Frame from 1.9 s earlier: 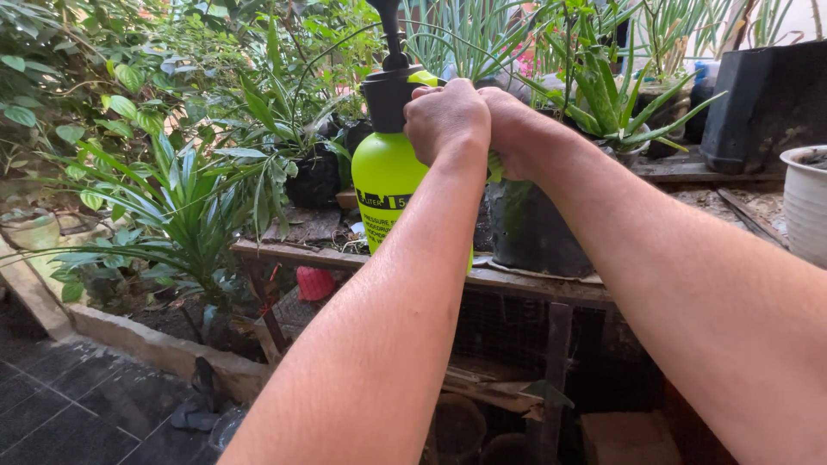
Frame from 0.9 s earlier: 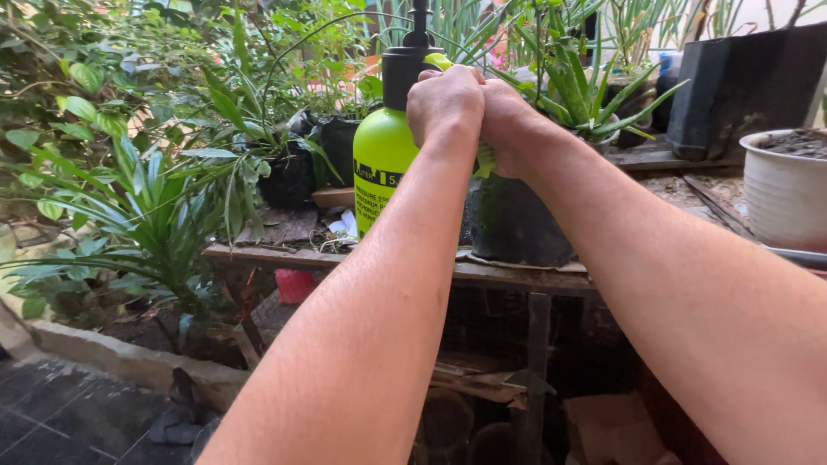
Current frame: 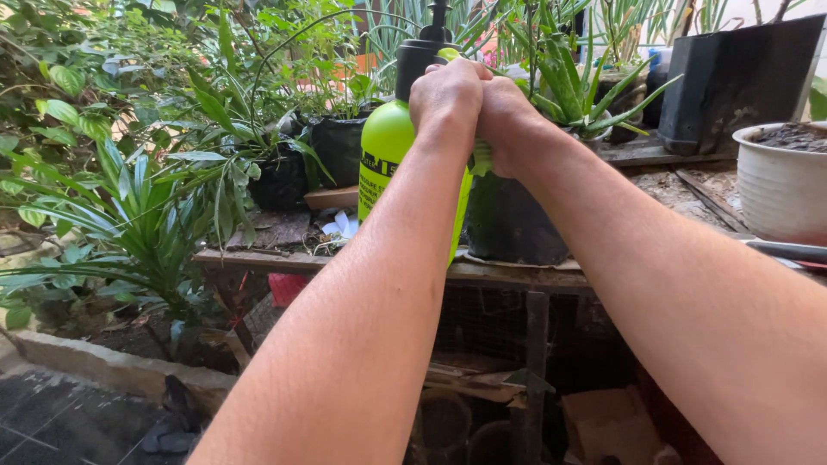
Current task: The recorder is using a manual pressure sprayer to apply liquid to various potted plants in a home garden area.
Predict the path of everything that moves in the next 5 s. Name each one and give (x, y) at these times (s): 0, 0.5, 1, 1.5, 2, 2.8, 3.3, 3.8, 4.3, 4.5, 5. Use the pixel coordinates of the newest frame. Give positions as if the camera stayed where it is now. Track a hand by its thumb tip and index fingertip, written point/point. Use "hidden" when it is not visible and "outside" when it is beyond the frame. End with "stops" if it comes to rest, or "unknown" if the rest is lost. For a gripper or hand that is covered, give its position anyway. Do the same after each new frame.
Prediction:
neon green pressure sprayer: (406, 142) (410, 141) (398, 146) (373, 164) (284, 138) (244, 165) (243, 170) (241, 165) (245, 166) (242, 163) (237, 165)
left hand: (487, 73)/(461, 86) (488, 73)/(467, 93) (475, 77)/(461, 90) (435, 87)/(420, 104) (334, 62)/(329, 77) (284, 106)/(280, 118) (285, 111)/(280, 121) (284, 114)/(283, 126) (277, 115)/(287, 116) (275, 113)/(288, 115) (268, 111)/(274, 115)
right hand: (445, 67)/(433, 73) (448, 70)/(433, 80) (426, 78)/(411, 90) (387, 98)/(386, 113) (292, 72)/(295, 88) (253, 116)/(260, 127) (268, 125)/(271, 138) (256, 125)/(265, 141) (232, 117)/(245, 130) (231, 116)/(244, 133) (234, 118)/(240, 128)

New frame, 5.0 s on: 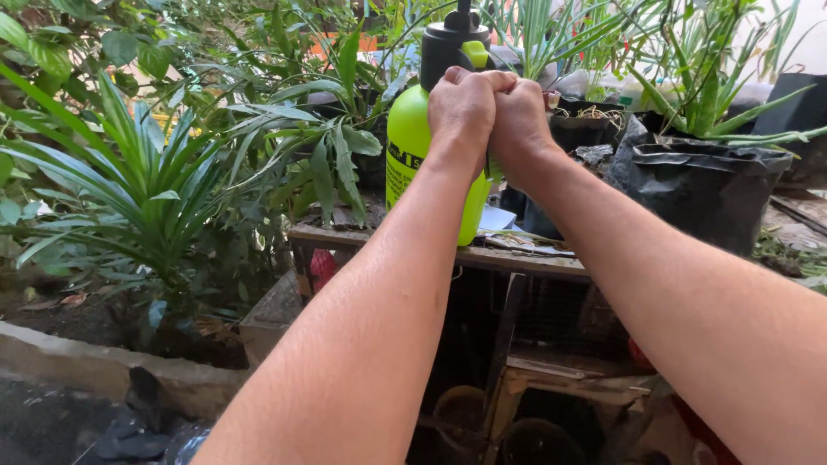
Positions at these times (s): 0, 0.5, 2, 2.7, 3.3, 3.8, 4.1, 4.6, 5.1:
neon green pressure sprayer: (433, 132) (432, 130) (399, 125) (418, 118) (436, 123) (441, 124) (444, 122) (436, 127) (433, 140)
left hand: (506, 74)/(492, 80) (508, 75)/(496, 80) (459, 81)/(452, 81) (460, 75)/(465, 89) (462, 60)/(449, 99) (439, 41)/(434, 95) (454, 42)/(437, 92) (445, 92)/(431, 115) (442, 78)/(427, 95)
right hand: (464, 75)/(458, 88) (472, 82)/(466, 97) (415, 76)/(423, 101) (427, 94)/(423, 94) outside outside outside (409, 7)/outside outside

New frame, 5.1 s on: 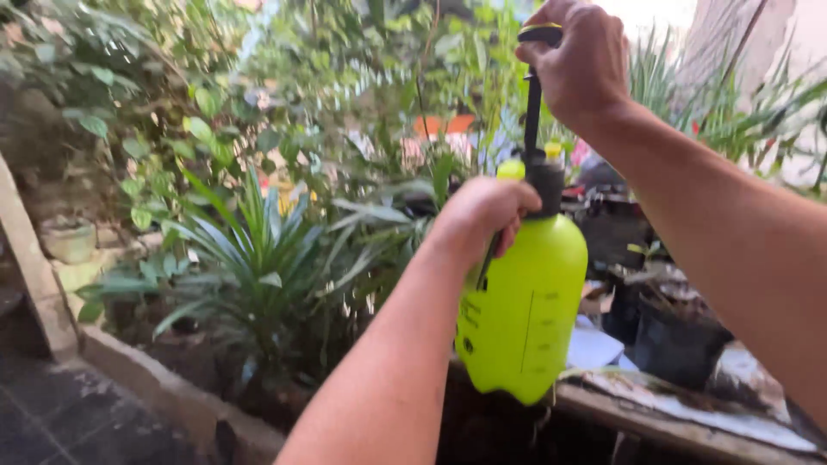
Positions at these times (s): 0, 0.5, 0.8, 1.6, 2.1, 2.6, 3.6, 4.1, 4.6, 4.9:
neon green pressure sprayer: (525, 258) (519, 255) (525, 264) (530, 265) (539, 267) (538, 276) (533, 273) (541, 268) (537, 271) (538, 277)
left hand: (539, 197)/(522, 213) (519, 211)/(507, 223) (521, 222)/(507, 236) (541, 180)/(502, 242) (548, 206)/(505, 244) (544, 217)/(502, 252) (538, 214)/(501, 247) (544, 217)/(506, 250) (542, 214)/(503, 247) (545, 212)/(506, 242)
right hand: (522, 48)/(533, 24) (511, 116)/(521, 94) outside outside outside (516, 107)/(523, 94) outside outside (515, 115)/(526, 100) outside

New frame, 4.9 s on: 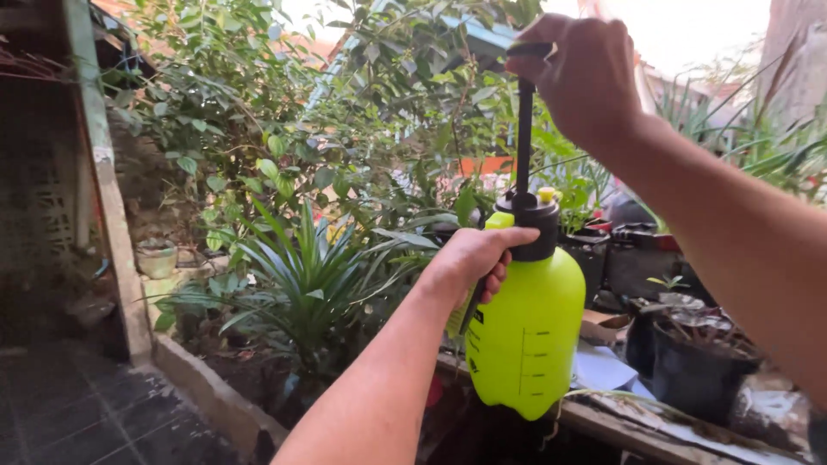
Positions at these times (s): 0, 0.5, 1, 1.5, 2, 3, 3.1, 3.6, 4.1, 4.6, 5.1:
neon green pressure sprayer: (526, 284) (526, 277) (527, 284) (532, 289) (569, 296) (571, 274) (576, 276) (626, 270) (694, 275) (717, 281) (767, 305)
left hand: (533, 232)/(502, 256) (532, 228)/(501, 253) (520, 211)/(505, 254) (528, 179)/(519, 201) (620, 173)/(604, 196) (669, 130)/(631, 155) (674, 131)/(636, 155) (707, 123)/(684, 148) (771, 107)/(741, 137) (820, 105)/(784, 139) outside
right hand: (512, 61)/(519, 44) (513, 95)/(513, 91) (511, 163)/(522, 142) (542, 202)/(515, 217) (567, 174)/(543, 216) (569, 199)/(553, 206) (573, 200)/(559, 208) (623, 137)/(594, 179) (706, 120)/(661, 168) (735, 122)/(693, 160) (796, 120)/(746, 152)

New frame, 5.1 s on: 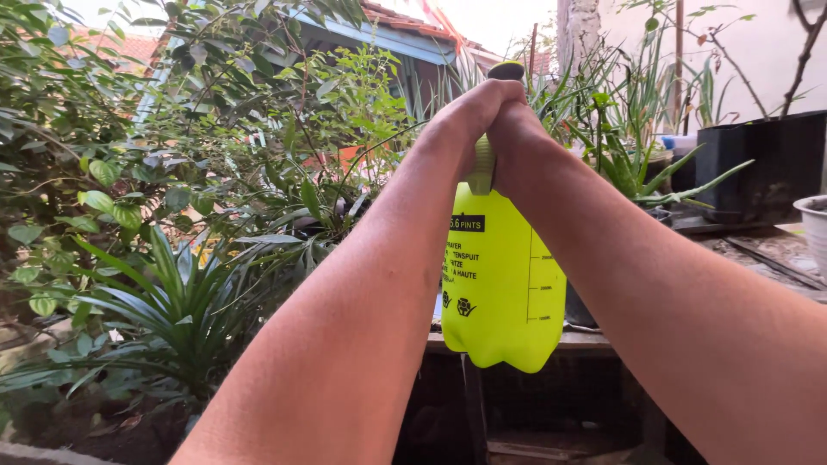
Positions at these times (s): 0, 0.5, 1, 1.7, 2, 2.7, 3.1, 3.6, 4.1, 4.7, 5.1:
neon green pressure sprayer: (504, 230) (500, 228) (529, 228) (578, 239) (537, 254) (517, 250) (511, 249) (435, 294) (430, 317) (451, 313) (446, 298)
left hand: (522, 87)/(515, 116) (518, 84)/(508, 113) (543, 73)/(548, 105) (598, 79)/(591, 109) (550, 97)/(546, 124) (525, 95)/(522, 121) (526, 93)/(519, 121) (445, 151)/(450, 173) (430, 175)/(444, 195) (462, 188)/(469, 201) (446, 169)/(450, 187)
right hand: (488, 98)/(471, 124) (488, 95)/(474, 116) (525, 97)/(509, 116) (572, 98)/(550, 111) (527, 107)/(514, 124) (501, 105)/(485, 127) (501, 104)/(485, 127) (427, 158)/(415, 178) (408, 218)/(412, 234) (440, 204)/(443, 213) (429, 174)/(408, 186)

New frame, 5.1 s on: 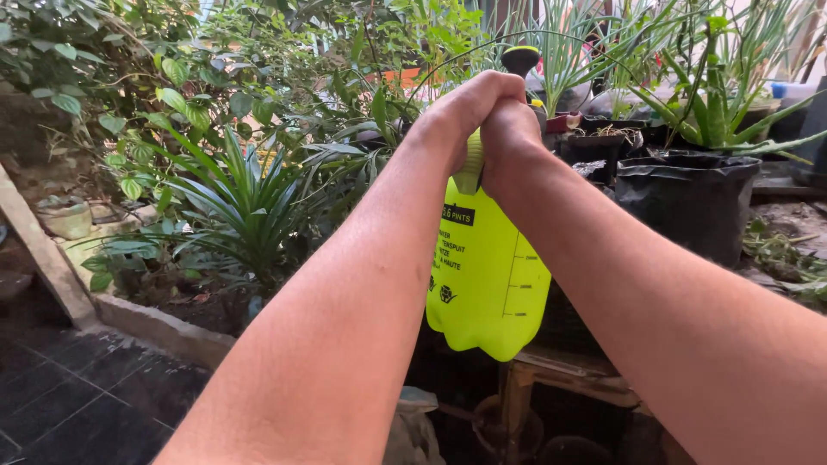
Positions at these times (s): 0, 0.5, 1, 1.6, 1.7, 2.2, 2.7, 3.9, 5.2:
neon green pressure sprayer: (495, 222) (481, 220) (461, 195) (378, 182) (360, 183) (278, 189) (234, 196) (241, 157) (140, 152)
left hand: (521, 90)/(519, 112) (507, 94)/(506, 113) (472, 72)/(471, 88) (375, 54)/(386, 75) (355, 56)/(367, 78) (263, 69)/(282, 87) (214, 79)/(239, 100) (205, 66)/(229, 79) (46, 79)/(102, 92)
right hand: (498, 97)/(474, 108) (488, 94)/(475, 115) (451, 78)/(435, 96) (365, 58)/(353, 71) (349, 58)/(338, 74) (246, 86)/(241, 105) (208, 95)/(214, 111) (220, 71)/(224, 81) (153, 71)/(152, 81)

